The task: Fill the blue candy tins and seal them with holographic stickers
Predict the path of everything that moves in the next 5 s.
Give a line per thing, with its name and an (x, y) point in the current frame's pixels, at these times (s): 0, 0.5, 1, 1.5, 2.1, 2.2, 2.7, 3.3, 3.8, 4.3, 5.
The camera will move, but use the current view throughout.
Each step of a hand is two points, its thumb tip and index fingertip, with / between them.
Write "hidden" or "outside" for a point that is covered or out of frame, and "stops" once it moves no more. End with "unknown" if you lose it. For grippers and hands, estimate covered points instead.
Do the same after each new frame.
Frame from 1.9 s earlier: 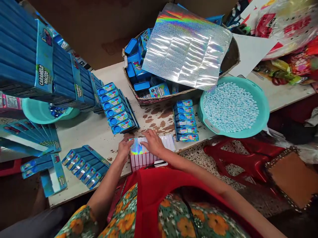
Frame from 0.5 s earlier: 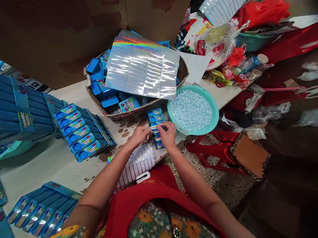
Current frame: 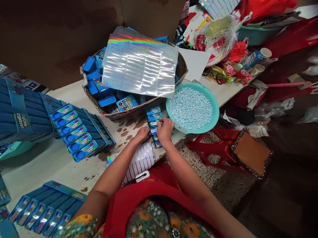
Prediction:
holographic sticker sheet with striped backing: (134, 163) (132, 165) (129, 163) (131, 165) (129, 167) (130, 167) (128, 166) (134, 162) (134, 162) (132, 166) (129, 176)
left hand: (151, 128)/(149, 134) (121, 150)/(121, 155) (156, 129)/(150, 121) (120, 155)/(118, 151) (103, 166)/(106, 167) (103, 167)/(107, 168) (101, 165)/(103, 163) (146, 123)/(147, 120) (148, 121)/(147, 118) (132, 142)/(131, 143) (119, 173)/(122, 166)
right hand: (159, 122)/(160, 121) (160, 122)/(160, 121) (159, 122)/(159, 122) (161, 127)/(161, 125) (108, 166)/(105, 158) (107, 170)/(103, 161) (110, 172)/(111, 171) (153, 120)/(154, 121) (157, 115)/(157, 113) (155, 117)/(155, 115) (148, 165)/(148, 166)

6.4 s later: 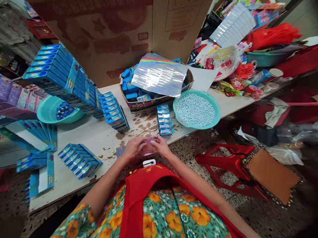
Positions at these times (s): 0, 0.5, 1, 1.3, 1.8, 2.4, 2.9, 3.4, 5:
holographic sticker sheet with striped backing: (140, 147) (141, 143) (141, 142) (141, 141) (137, 144) (136, 145) (132, 150) (134, 146) (134, 143)
left hand: (144, 143)/(146, 139) (148, 136)/(149, 136) (148, 136)/(148, 141) (145, 137)/(145, 140) (134, 138)/(131, 144) (121, 143)/(118, 148) (116, 143)/(111, 149) (147, 135)/(146, 140) (150, 129)/(152, 127)
right hand: (150, 142)/(151, 139) (153, 136)/(155, 133) (151, 135)/(151, 132) (151, 133)/(152, 135) (150, 133)/(152, 134) (150, 133)/(152, 134) (148, 137)/(149, 139) (152, 135)/(151, 135) (156, 132)/(157, 133)

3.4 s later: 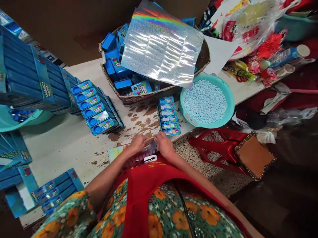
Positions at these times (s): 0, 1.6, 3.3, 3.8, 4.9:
left hand: (150, 140)/(148, 146) (155, 137)/(156, 131) unknown
right hand: (155, 140)/(153, 138) (163, 140)/(164, 141) (172, 104)/(169, 105) (171, 106)/(169, 106) (127, 149)/(121, 119)

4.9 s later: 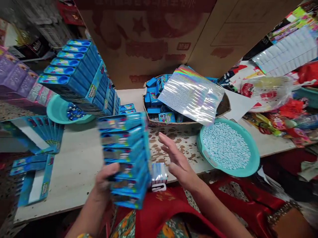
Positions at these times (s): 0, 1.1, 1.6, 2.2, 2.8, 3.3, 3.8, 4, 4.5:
holographic sticker sheet with striped backing: (155, 176) (155, 176) (155, 176) (156, 176) (151, 182) (149, 180) (148, 180) (148, 180) (163, 177)
display pack of blue candy tins: (127, 110) (135, 128) (188, 160) (195, 149) stops
right hand: (168, 165)/(161, 139) (146, 124)/(136, 130) (195, 159)/(185, 160) (185, 184)/(183, 184) (165, 176)/(165, 165) (163, 171)/(162, 167) (166, 174)/(162, 164) (165, 176)/(160, 169) (189, 183)/(188, 185)

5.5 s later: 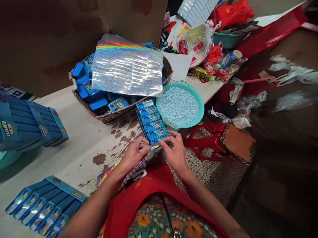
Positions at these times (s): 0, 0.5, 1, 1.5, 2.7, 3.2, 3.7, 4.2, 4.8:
holographic sticker sheet with striped backing: (122, 175) (122, 175) (126, 173) (118, 179) (128, 170) (128, 170) (122, 177) (117, 179) (115, 179)
left hand: (152, 147)/(150, 147) (154, 147)/(152, 146) (132, 161)/(126, 162) (126, 160)/(125, 166) (152, 136)/(149, 136) (149, 140)/(148, 138) (125, 169)/(121, 167) (120, 161)/(121, 166) (132, 159)/(134, 164)
right hand: (162, 141)/(162, 142) (164, 139)/(170, 134) (157, 154)/(158, 148) (132, 163)/(126, 157) (159, 133)/(159, 134) (159, 130)/(161, 127) (159, 137)/(158, 131) (132, 167)/(124, 159) (138, 156)/(137, 157)

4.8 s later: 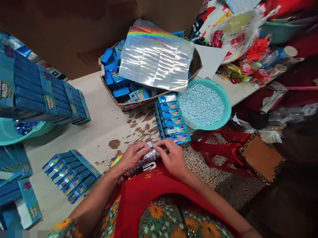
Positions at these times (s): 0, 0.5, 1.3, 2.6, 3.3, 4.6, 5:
holographic sticker sheet with striped backing: (134, 163) (144, 157) (136, 162) (130, 163) (130, 163) (131, 164) (138, 162)
small holographic sticker: (152, 148) (171, 119) (171, 122) (171, 122) (171, 122) (171, 122) hidden
small holographic sticker: hidden hidden hidden hidden hidden (149, 152) (168, 125)
left hand: (151, 149)/(151, 154) (167, 121)/(165, 121) (141, 156)/(135, 155) (133, 149)/(132, 154) (133, 148)/(132, 152) (145, 152)/(145, 152) (162, 124)/(161, 124)
right hand: (157, 147)/(156, 148) (179, 118)/(179, 118) (183, 126)/(185, 118) (140, 150)/(136, 144) (140, 155)/(137, 148) (151, 152)/(152, 153) (174, 123)/(177, 123)

